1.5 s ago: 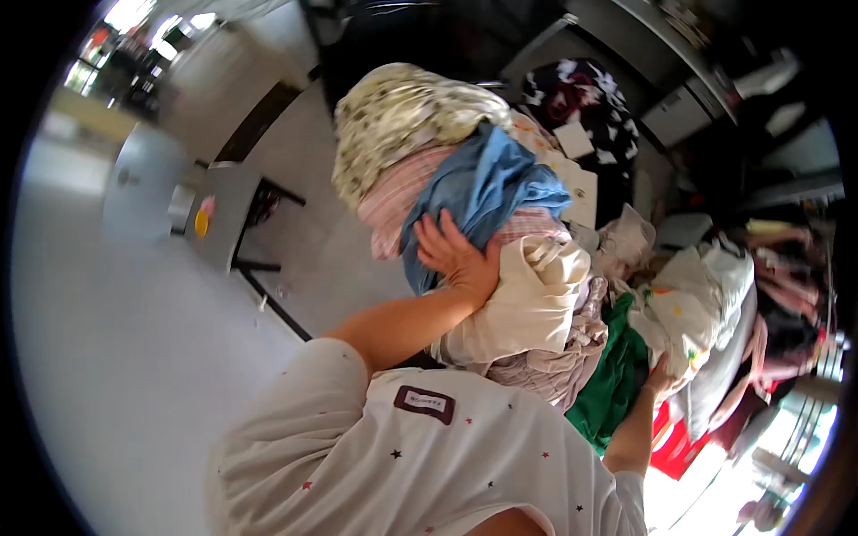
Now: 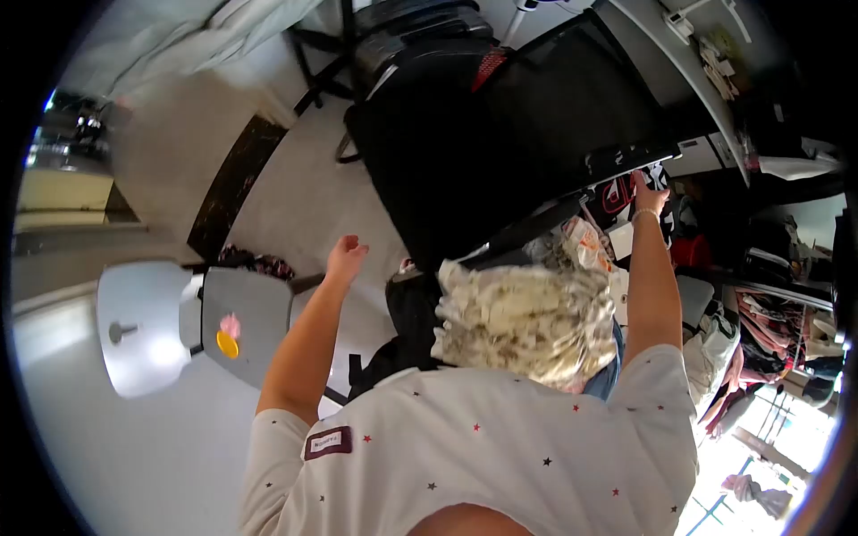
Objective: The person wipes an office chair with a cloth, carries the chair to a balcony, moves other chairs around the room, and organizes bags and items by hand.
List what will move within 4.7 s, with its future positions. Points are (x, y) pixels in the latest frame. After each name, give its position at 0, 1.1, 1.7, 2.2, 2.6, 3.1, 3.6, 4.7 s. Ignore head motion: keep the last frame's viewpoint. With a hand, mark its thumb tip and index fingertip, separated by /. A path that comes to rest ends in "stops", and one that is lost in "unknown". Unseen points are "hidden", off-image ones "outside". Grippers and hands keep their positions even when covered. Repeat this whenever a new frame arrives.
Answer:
black mesh office chair: (489, 141) (470, 152) (392, 114) (278, 145) (167, 169) (112, 234) (102, 238) hidden
left hand: (366, 246)/(355, 237) (319, 193)/(321, 198) (185, 376)/(205, 367) (262, 467)/(269, 448) (255, 471)/(271, 457) (265, 470)/(278, 446) (315, 456)/(319, 443) unknown
right hand: (633, 170)/(668, 193) (659, 112)/(646, 126) unknown

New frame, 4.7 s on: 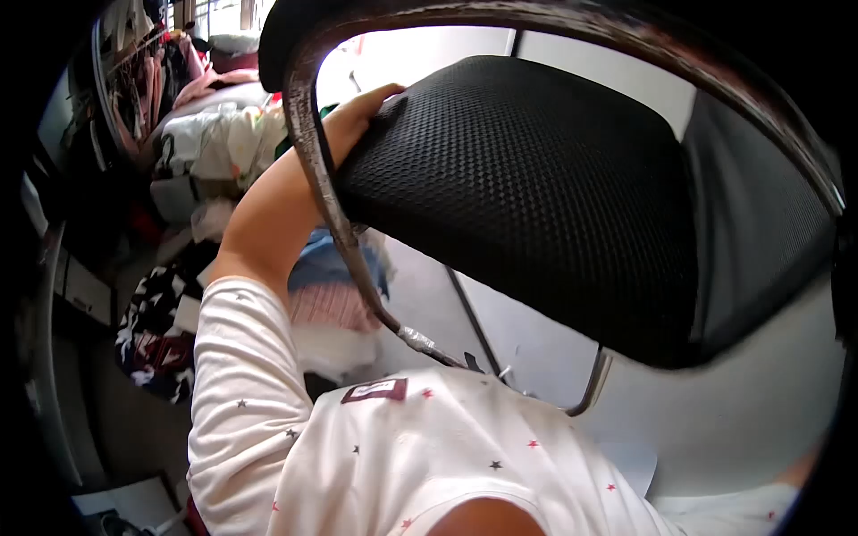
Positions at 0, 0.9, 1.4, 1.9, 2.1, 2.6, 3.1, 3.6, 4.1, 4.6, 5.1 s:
black mesh office chair: hidden (461, 12) (411, 3) outside outside outside outside outside outside outside (313, 3)

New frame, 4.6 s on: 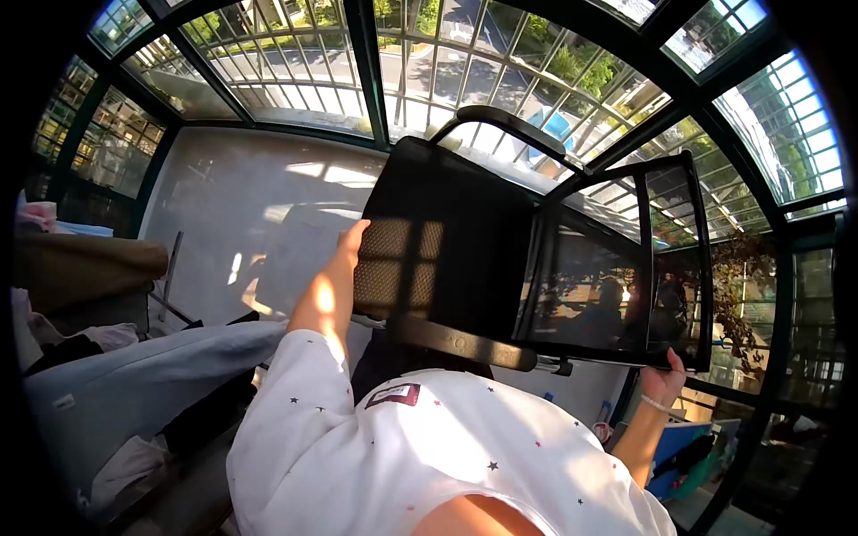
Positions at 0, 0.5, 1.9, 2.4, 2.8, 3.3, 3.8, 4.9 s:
black mesh office chair: (507, 252) (482, 186) hidden hidden hidden hidden hidden hidden
left hand: (367, 222)/(371, 229) (391, 241)/(386, 259) outside outside outside outside outside outside
right hand: (666, 351)/(666, 337) (582, 269)/(596, 264) outside outside outside outside outside outside

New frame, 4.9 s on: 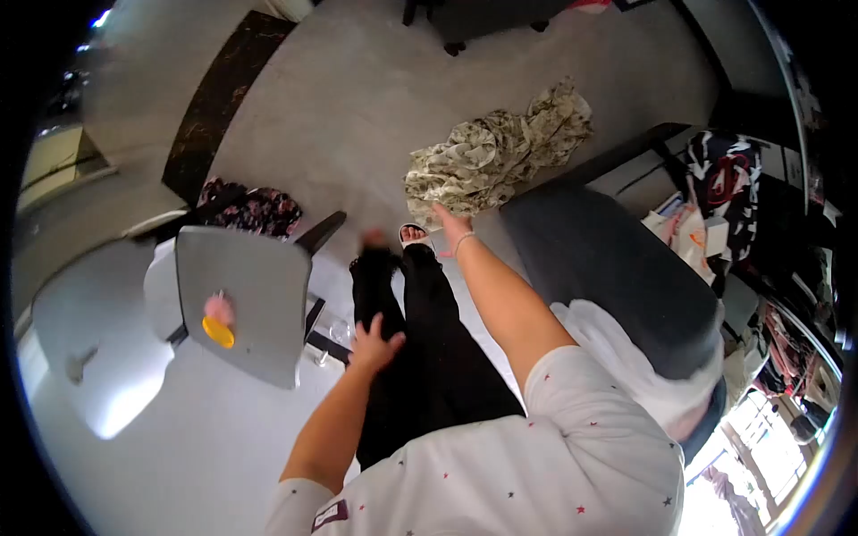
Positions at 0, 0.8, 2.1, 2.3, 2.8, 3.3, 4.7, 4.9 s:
cream floral garment: (493, 154) (451, 195) (697, 458) (742, 501) hidden hidden hidden hidden
left hand: (401, 335)/(379, 315) (390, 318)/(372, 298) (697, 503)/(707, 479) (774, 425)/(781, 374) unknown
right hand: (437, 204)/(455, 213) (471, 235)/(469, 228) (700, 520)/(710, 520) unknown

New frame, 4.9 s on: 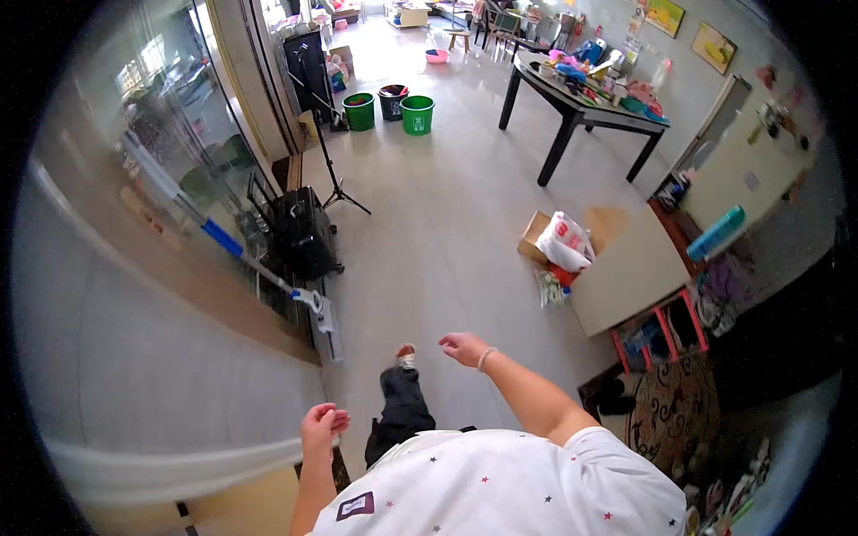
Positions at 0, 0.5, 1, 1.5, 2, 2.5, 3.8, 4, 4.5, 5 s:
left hand: (334, 408)/(336, 404) (425, 122)/(427, 126) (431, 78)/(432, 80) (455, 37)/(456, 39) (457, 26)/(458, 27) (443, 17)/(443, 18) (463, 8)/(464, 9) (483, 9)/(484, 11) (516, 13)/(516, 14) (536, 16)/(536, 17)
right hand: (451, 350)/(447, 345) (540, 275)/(540, 282) (512, 135)/(512, 138) (495, 68)/(493, 70) (483, 38)/(481, 40) (466, 23)/(464, 24) (481, 16)/(482, 18) (496, 20)/(496, 22) (527, 18)/(526, 19) (547, 19)/(547, 20)

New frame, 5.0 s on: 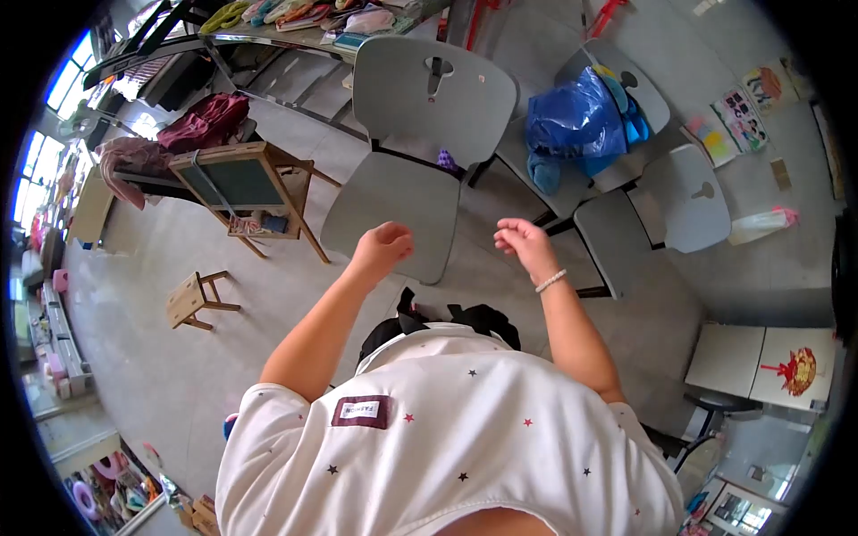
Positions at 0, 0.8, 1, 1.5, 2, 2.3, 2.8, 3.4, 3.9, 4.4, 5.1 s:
gray chair with black legs: (409, 167) (415, 172) (425, 185) (429, 260) (358, 345) (319, 397) (317, 413) (342, 470) (340, 507) outside outside
left hand: (408, 239)/(412, 238) (446, 338)/(445, 334) (461, 399)/(458, 394) (495, 529)/(493, 524) outside outside outside outside outside outside outside
right hand: (503, 232)/(498, 226) (497, 83)/(502, 89) (520, 117)/(523, 126) (518, 287)/(513, 278) (332, 484)/(321, 495) (235, 519)/(236, 515) (292, 515)/(281, 502) outside outside outside outside

